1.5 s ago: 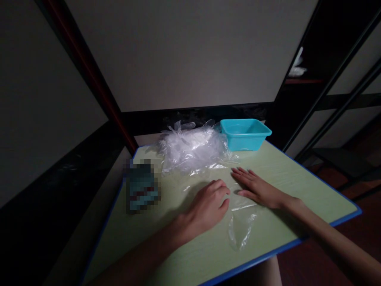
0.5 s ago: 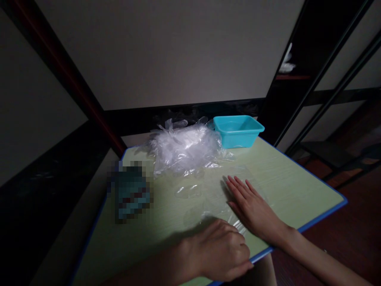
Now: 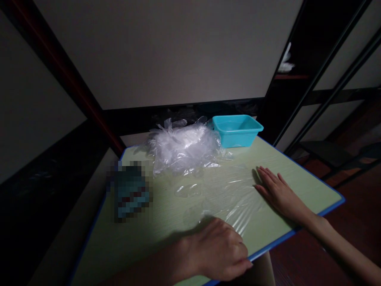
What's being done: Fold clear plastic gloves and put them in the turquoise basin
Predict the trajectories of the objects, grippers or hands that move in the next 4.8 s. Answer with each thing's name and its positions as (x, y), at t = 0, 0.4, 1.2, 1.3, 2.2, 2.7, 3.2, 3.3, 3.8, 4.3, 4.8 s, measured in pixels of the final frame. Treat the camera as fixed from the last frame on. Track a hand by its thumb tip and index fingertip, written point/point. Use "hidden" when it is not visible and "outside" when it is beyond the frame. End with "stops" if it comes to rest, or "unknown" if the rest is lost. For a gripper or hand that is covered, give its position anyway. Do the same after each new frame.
left hand: (247, 267)/(233, 262) (235, 216)/(233, 203) (244, 235)/(225, 193) (245, 239)/(225, 193) (254, 262)/(243, 204) (217, 195)/(221, 195) (230, 208)/(232, 206) (237, 222)/(236, 210) (215, 193)/(216, 181) (248, 233)/(238, 198) (249, 245)/(229, 197)
right hand: (256, 186)/(254, 170) (251, 186)/(242, 170) (228, 210)/(225, 182) (231, 209)/(227, 180) (252, 197)/(248, 175) (252, 243)/(253, 252) (247, 234)/(245, 239) (245, 225)/(241, 229) (258, 207)/(246, 196) (247, 248)/(237, 200) (248, 255)/(236, 202)

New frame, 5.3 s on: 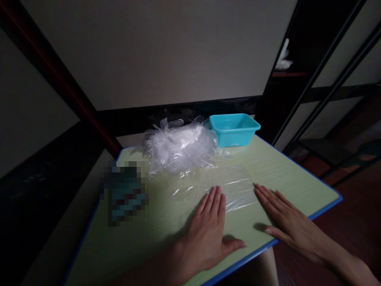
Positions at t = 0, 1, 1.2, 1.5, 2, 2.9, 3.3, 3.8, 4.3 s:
clear plastic glove: (220, 192) (220, 191) (220, 193) (223, 201) (216, 205) (216, 205) (218, 204) (220, 204) (227, 208)
right hand: (262, 231)/(257, 192) (263, 228)/(257, 193) (264, 229)/(258, 194) (274, 225)/(267, 191) (258, 213)/(250, 181) (215, 204)/(206, 177) (229, 191)/(220, 169) (241, 188)/(231, 174) (259, 212)/(244, 192)

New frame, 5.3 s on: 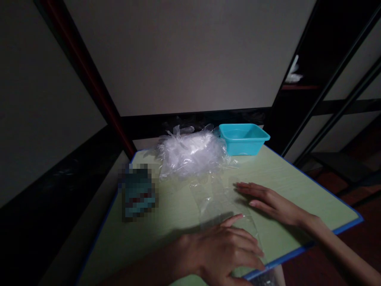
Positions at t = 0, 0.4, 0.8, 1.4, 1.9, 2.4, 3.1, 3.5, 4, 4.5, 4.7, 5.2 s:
clear plastic glove: (227, 221) (229, 220) (228, 219) (227, 216) (229, 214) (233, 220) (232, 218) (233, 222) (235, 228) stops
left hand: outside/(266, 276) (247, 285)/(265, 278) (248, 280)/(263, 278) (249, 279)/(267, 271) (253, 282)/(267, 274) (231, 224)/(237, 198) (231, 230)/(237, 201) (229, 219)/(233, 188) (211, 185)/(241, 209) (202, 178)/(234, 198) (200, 176)/(233, 197) (206, 182)/(238, 208)
right hand: (249, 205)/(236, 191) (241, 184)/(233, 179) (218, 167)/(212, 170) (209, 171)/(200, 172) (221, 156)/(211, 161) (242, 181)/(230, 172) (247, 207)/(235, 180) (260, 180)/(247, 170) (260, 193)/(252, 215) (261, 193)/(256, 214) (270, 224)/(253, 217) outside/(250, 266)

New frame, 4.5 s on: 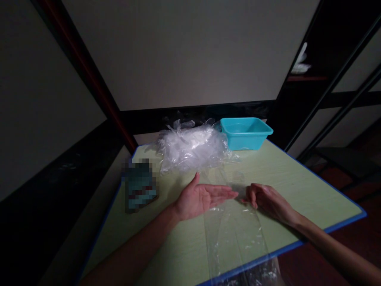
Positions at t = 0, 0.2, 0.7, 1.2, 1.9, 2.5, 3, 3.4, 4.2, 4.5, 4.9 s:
clear plastic glove: (232, 218) (233, 220) (232, 220) (230, 218) (228, 190) (226, 190) stops
left hand: (202, 172)/(233, 192) (200, 171)/(232, 191) (205, 176)/(237, 201) (209, 178)/(239, 206) (218, 191)/(232, 197) (216, 184)/(230, 192) (214, 180)/(220, 184) (208, 182)/(205, 167) (208, 185)/(210, 171) (221, 205)/(226, 187) (223, 207)/(224, 185)
right hand: (261, 187)/(255, 207) (269, 218)/(252, 211) (276, 285)/(248, 257) (269, 243)/(247, 229) (246, 185)/(244, 192) (244, 189)/(248, 196) (245, 193)/(244, 185) (247, 193)/(242, 185) (252, 193)/(246, 188) (241, 228)/(236, 197) unknown

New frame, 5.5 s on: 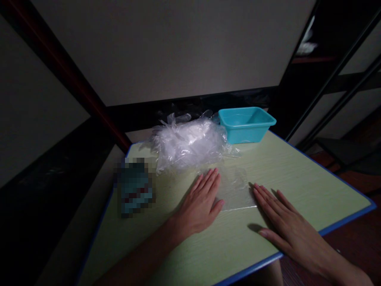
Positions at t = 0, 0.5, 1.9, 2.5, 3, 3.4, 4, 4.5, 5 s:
clear plastic glove: (227, 189) (225, 189) (227, 196) (226, 203) (228, 202) (228, 198) stops
left hand: (221, 201)/(221, 177) (221, 199)/(217, 177) (210, 188)/(213, 177) (213, 190)/(214, 176) (227, 207)/(222, 178) (225, 202)/(211, 179) (225, 202)/(214, 175) (225, 207)/(213, 177) (227, 208)/(212, 177)
right hand: (256, 231)/(254, 193) (256, 232)/(250, 195) (259, 281)/(239, 233) outside/(214, 250) (241, 190)/(231, 181) (234, 168)/(230, 169) (235, 173)/(225, 169) (237, 171)/(227, 167) (232, 180)/(222, 168)

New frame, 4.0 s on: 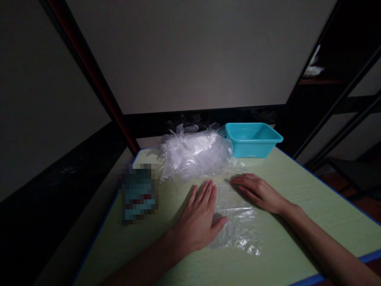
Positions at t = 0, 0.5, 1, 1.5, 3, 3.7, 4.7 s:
left hand: (228, 219)/(218, 189) (228, 225)/(216, 191) (230, 226)/(216, 191) (231, 231)/(220, 190) unknown
right hand: (240, 189)/(230, 183) (242, 187)/(232, 181) (237, 196)/(227, 182) (210, 223)/(206, 191) (256, 246)/(243, 198) (222, 229)/(216, 188) (235, 228)/(227, 190)

